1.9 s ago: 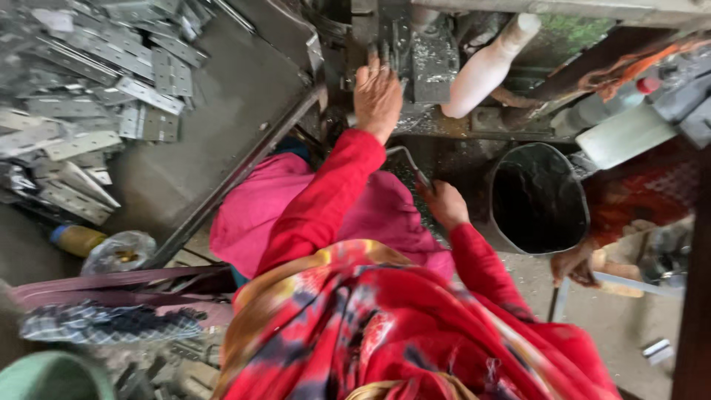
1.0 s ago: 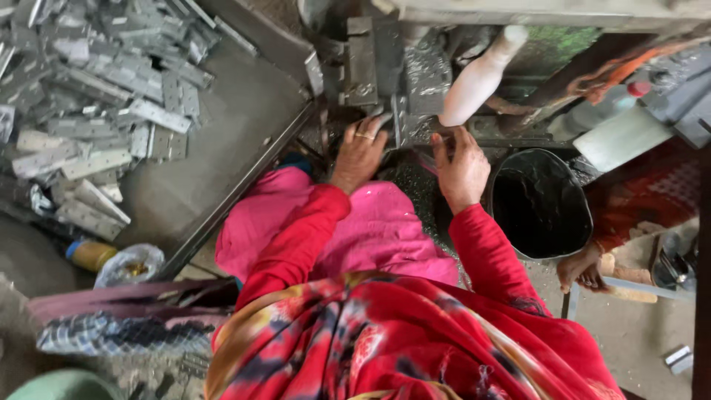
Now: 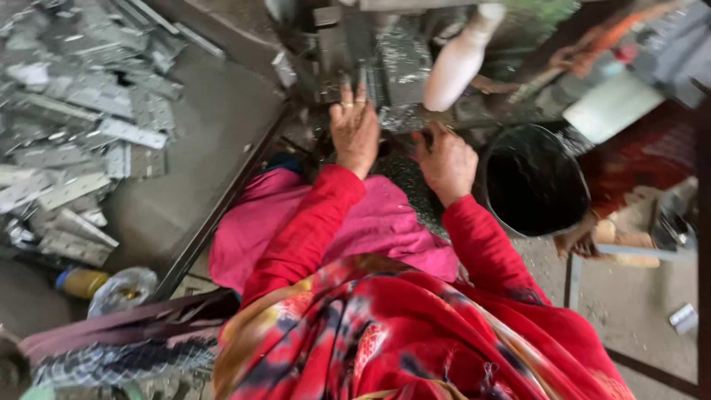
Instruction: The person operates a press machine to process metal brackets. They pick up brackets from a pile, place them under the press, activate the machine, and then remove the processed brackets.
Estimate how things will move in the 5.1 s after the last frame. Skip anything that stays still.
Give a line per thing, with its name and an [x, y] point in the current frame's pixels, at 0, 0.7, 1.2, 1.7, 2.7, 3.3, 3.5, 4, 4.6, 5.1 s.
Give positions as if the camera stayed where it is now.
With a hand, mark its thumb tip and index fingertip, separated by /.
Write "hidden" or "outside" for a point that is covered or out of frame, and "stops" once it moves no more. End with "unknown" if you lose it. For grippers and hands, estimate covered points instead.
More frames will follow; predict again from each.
bent metal press lever: [404, 144] [406, 152] [405, 160] [406, 169] [404, 133] [427, 135] [427, 146] [430, 173] stops
perforated steel hinge bracket: [364, 87] [363, 69] [364, 57] [358, 35] hidden hidden hidden hidden hidden hidden
perforated steel hinge bracket: hidden hidden hidden hidden hidden hidden [254, 107] [227, 145] [230, 147] [236, 140]
perforated steel hinge bracket: hidden hidden hidden hidden hidden hidden hidden [229, 170] [240, 160] [250, 152]
left hand: [369, 107]/[366, 98] [374, 96]/[367, 87] [368, 82]/[362, 71] [396, 82]/[357, 64] [216, 50]/[192, 47] [234, 81]/[217, 75] [252, 120]/[238, 115] [218, 142]/[210, 135] [238, 154]/[215, 141] [283, 122]/[271, 105]
right hand: [414, 130]/[431, 124] [411, 170]/[434, 175] [412, 177]/[431, 181] [409, 178]/[425, 180] [424, 128]/[428, 133] [445, 131]/[451, 134] [445, 149]/[451, 151] [438, 201]/[442, 195] [436, 200]/[442, 198] [429, 208]/[435, 195]

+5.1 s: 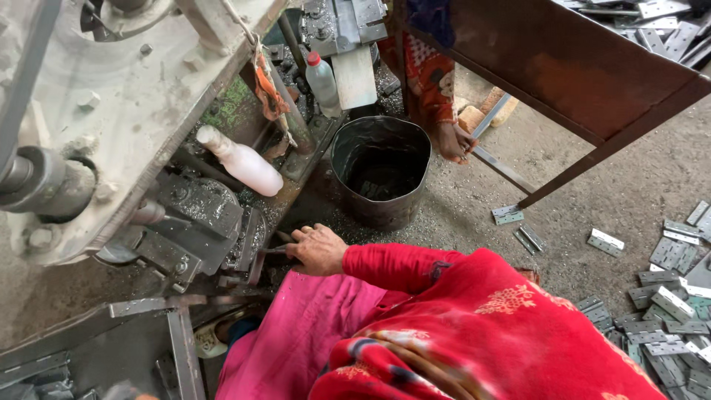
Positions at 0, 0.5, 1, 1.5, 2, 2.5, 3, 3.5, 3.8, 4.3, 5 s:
bent metal press lever: [274, 250] [285, 244] [285, 244] [273, 250] [260, 257] [260, 251] [263, 251] [268, 254] [261, 250] [260, 273] [241, 275]
perforated steel hinge bracket: [120, 392] [248, 289] [238, 283] [236, 265] [196, 234] [195, 233] [175, 225] [151, 220] [159, 218] [202, 241] [194, 248]
left hand: [143, 338]/[125, 337] [244, 293]/[235, 279] [222, 297]/[219, 284] [218, 289]/[216, 280] [216, 259]/[205, 256] [207, 252]/[199, 253] [191, 243]/[184, 242] [172, 243]/[157, 239] [182, 241]/[169, 236] [210, 265]/[187, 263] [200, 261]/[183, 263]
right hand: [296, 272]/[292, 257] [267, 305]/[248, 263] [253, 289]/[225, 271] [227, 274]/[219, 258] [283, 262]/[287, 241] [282, 257]/[296, 239] [282, 252]/[299, 235] [285, 259]/[302, 246] [286, 253]/[302, 237] [259, 258]/[264, 241] [246, 254]/[254, 245]

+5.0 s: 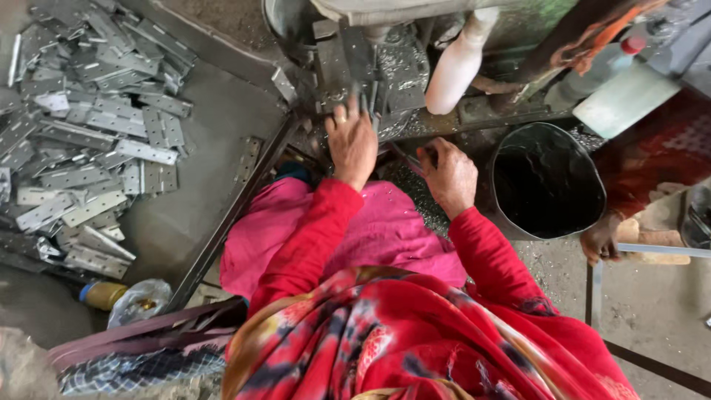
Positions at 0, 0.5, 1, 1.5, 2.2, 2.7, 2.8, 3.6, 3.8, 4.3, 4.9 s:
bent metal press lever: [408, 161] [406, 155] [408, 151] [413, 153] [412, 171] [399, 164] [394, 160] [452, 153] hidden hidden hidden
perforated steel hinge bracket: [370, 100] [365, 76] [372, 75] [370, 60] [360, 46] [369, 59] stops
perforated steel hinge bracket: [249, 161] [249, 161] [249, 161] [249, 161] [249, 161] [242, 145] [249, 143] [294, 137] [375, 165] [386, 154] [390, 155]
left hand: [381, 117]/[366, 104] [385, 98]/[365, 91] [379, 97]/[372, 93] [370, 89]/[367, 89] [401, 80]/[356, 57] [243, 145]/[230, 142] [239, 149]/[216, 143] [311, 151]/[304, 123] [402, 170]/[399, 134] [414, 155]/[410, 143] [421, 165]/[415, 152]
right hand: [421, 150]/[431, 150] [414, 165]/[432, 156] [415, 164]/[436, 166] [418, 169]/[439, 172] [415, 189]/[430, 188] [410, 157]/[425, 148] [405, 151]/[420, 152] [424, 175]/[433, 147] [418, 192]/[427, 143] [417, 191]/[423, 146] [425, 183]/[422, 147]

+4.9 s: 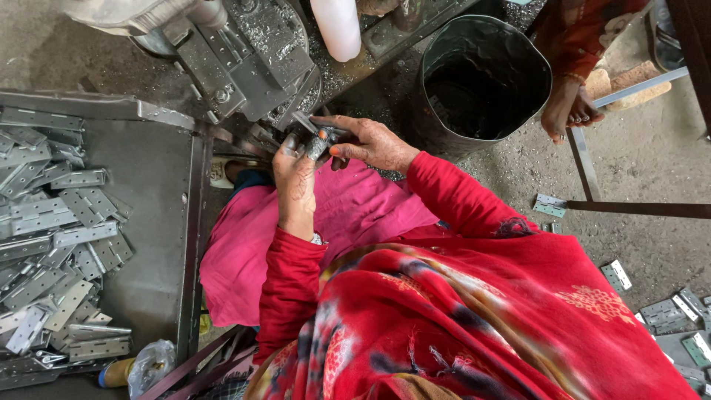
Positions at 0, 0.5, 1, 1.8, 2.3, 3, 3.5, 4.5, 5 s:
perforated steel hinge bracket: [311, 131] [310, 133] [304, 131] [301, 135] [320, 131] [321, 133] [194, 206] [199, 214] [198, 217]
left hand: [320, 136]/[315, 123] [316, 139]/[308, 123] [310, 136]/[310, 125] [314, 138]/[307, 127] [307, 141]/[308, 135] [340, 165]/[293, 129] [192, 224]/[189, 218] [192, 227]/[198, 216] [195, 231]/[201, 224]
right hand: [332, 152]/[312, 117] [331, 152]/[309, 118] [324, 146]/[299, 112] [326, 154]/[309, 118] [349, 135]/[328, 125] [333, 146]/[323, 122] [469, 39]/[499, 5] [486, 27]/[483, 22] [438, 90]/[450, 65]

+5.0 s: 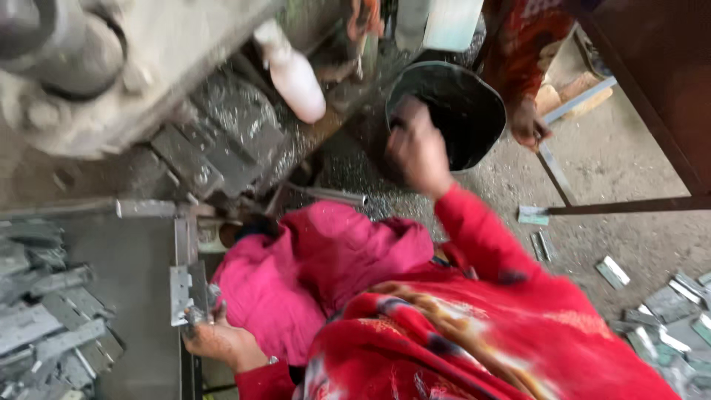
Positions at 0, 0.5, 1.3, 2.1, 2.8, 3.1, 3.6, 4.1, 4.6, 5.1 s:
bent metal press lever: [328, 196] [328, 196] [302, 196] [305, 196] [302, 199] [302, 195] [303, 195] [304, 195] [302, 194] [288, 208]
perforated steel hinge bracket: [189, 293] [183, 313] [168, 313] [176, 307] [182, 307] [182, 306] [184, 305] [184, 300] [192, 272] [217, 181]
left hand: [188, 309]/[193, 300] [177, 359]/[176, 335] [162, 343]/[166, 328] [176, 317]/[177, 315] [181, 318]/[187, 318] [180, 316]/[187, 317] [183, 315]/[186, 314] [179, 313]/[184, 310] [188, 281]/[186, 287] [234, 188]/[215, 181]
right hand: [401, 135]/[407, 111] [333, 182]/[331, 171] [325, 204]/[334, 195] [328, 201]/[337, 192] [326, 203]/[335, 194] [328, 201]/[335, 191] [327, 200]/[334, 190] [327, 199]/[334, 187] [327, 203]/[332, 175] [316, 209]/[325, 186]

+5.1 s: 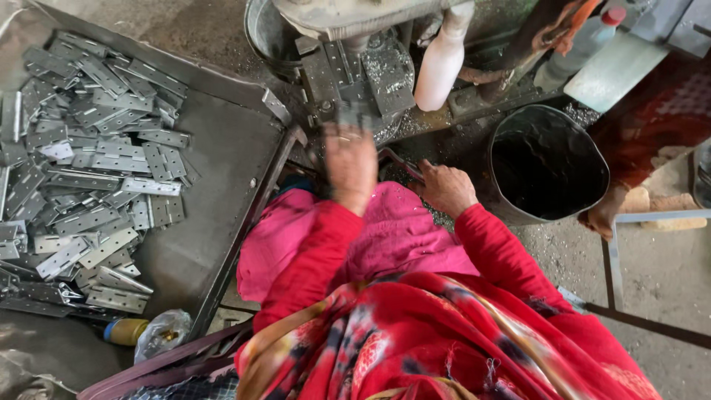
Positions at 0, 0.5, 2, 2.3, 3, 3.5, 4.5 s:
bent metal press lever: [407, 168] [406, 169] [394, 168] [404, 173] [385, 139] [391, 145] [398, 142]
perforated steel hinge bracket: [353, 118] [348, 97] [328, 81] [337, 75] [345, 123] [354, 113] [355, 117]
left hand: [363, 131]/[351, 117] [374, 118]/[351, 102] [353, 96]/[343, 83] [344, 100]/[336, 85] [342, 139]/[347, 122] [366, 132]/[346, 102] [360, 154]/[350, 132]
right hand: [410, 186]/[425, 171] [410, 189]/[428, 178] [408, 183]/[416, 182] [412, 187]/[427, 189] [394, 130]/[405, 125] [403, 128]/[418, 132] [398, 136]/[412, 141]

